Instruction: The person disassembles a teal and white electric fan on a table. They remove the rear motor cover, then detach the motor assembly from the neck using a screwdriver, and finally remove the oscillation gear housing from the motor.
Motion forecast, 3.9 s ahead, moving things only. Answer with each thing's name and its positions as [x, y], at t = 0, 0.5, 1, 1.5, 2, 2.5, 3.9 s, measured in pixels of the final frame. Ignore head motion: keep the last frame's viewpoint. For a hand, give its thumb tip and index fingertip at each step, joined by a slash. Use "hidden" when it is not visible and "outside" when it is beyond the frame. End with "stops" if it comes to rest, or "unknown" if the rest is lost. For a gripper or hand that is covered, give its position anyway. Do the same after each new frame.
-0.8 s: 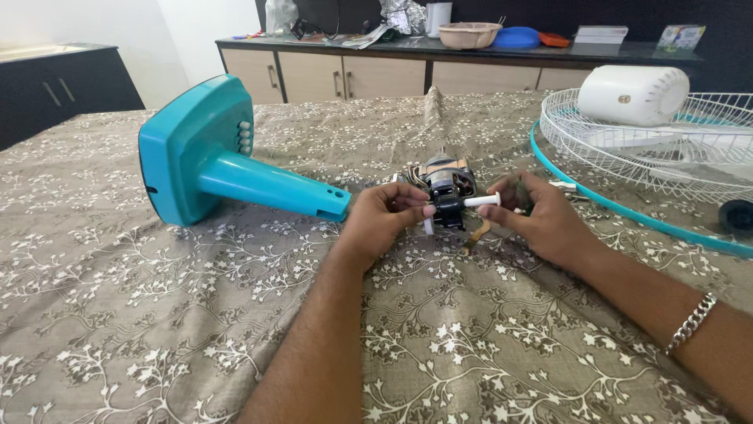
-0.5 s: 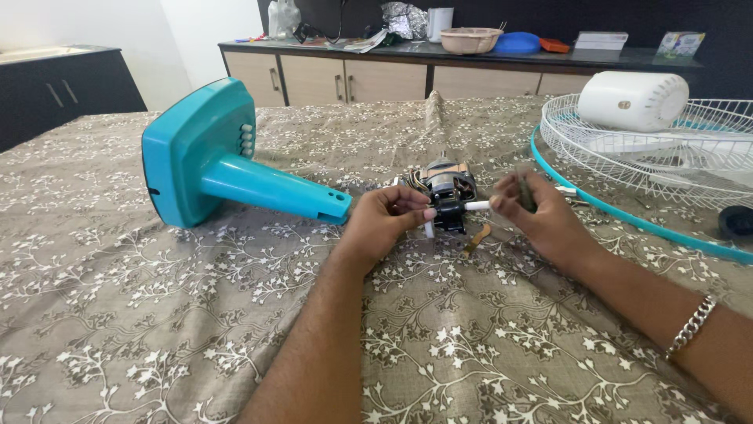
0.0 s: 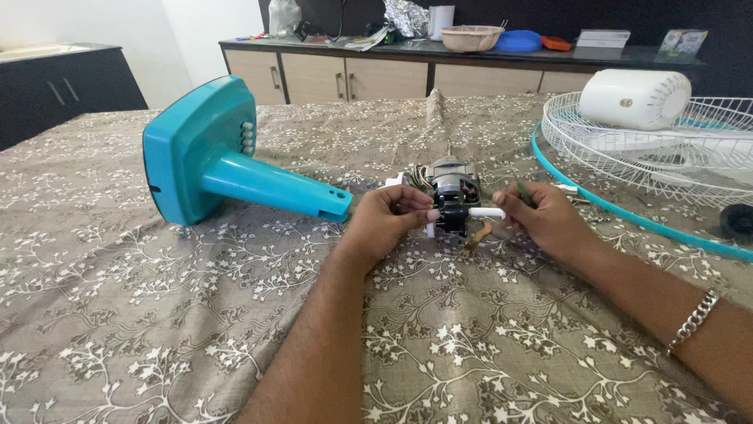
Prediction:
white oscillation knob: [486, 212] [485, 200] [483, 202] [485, 202] [486, 199] [483, 200] [490, 232]
right hand: [493, 202]/[499, 210] [503, 191]/[501, 206] [496, 199]/[500, 213] [507, 189]/[504, 210] [501, 195]/[501, 206] stops

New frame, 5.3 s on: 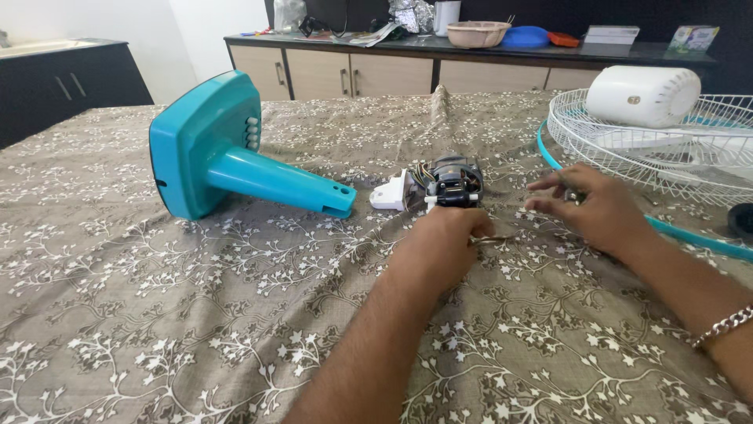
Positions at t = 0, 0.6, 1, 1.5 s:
curved brass link arm: [492, 239] [536, 176] [581, 156] hidden
left hand: [471, 247]/[490, 231] [476, 193]/[453, 158] [481, 221]/[428, 186] [491, 224]/[433, 191]
right hand: [531, 211]/[535, 190] [542, 188]/[530, 181] [585, 164]/[578, 164] [549, 206]/[556, 192]

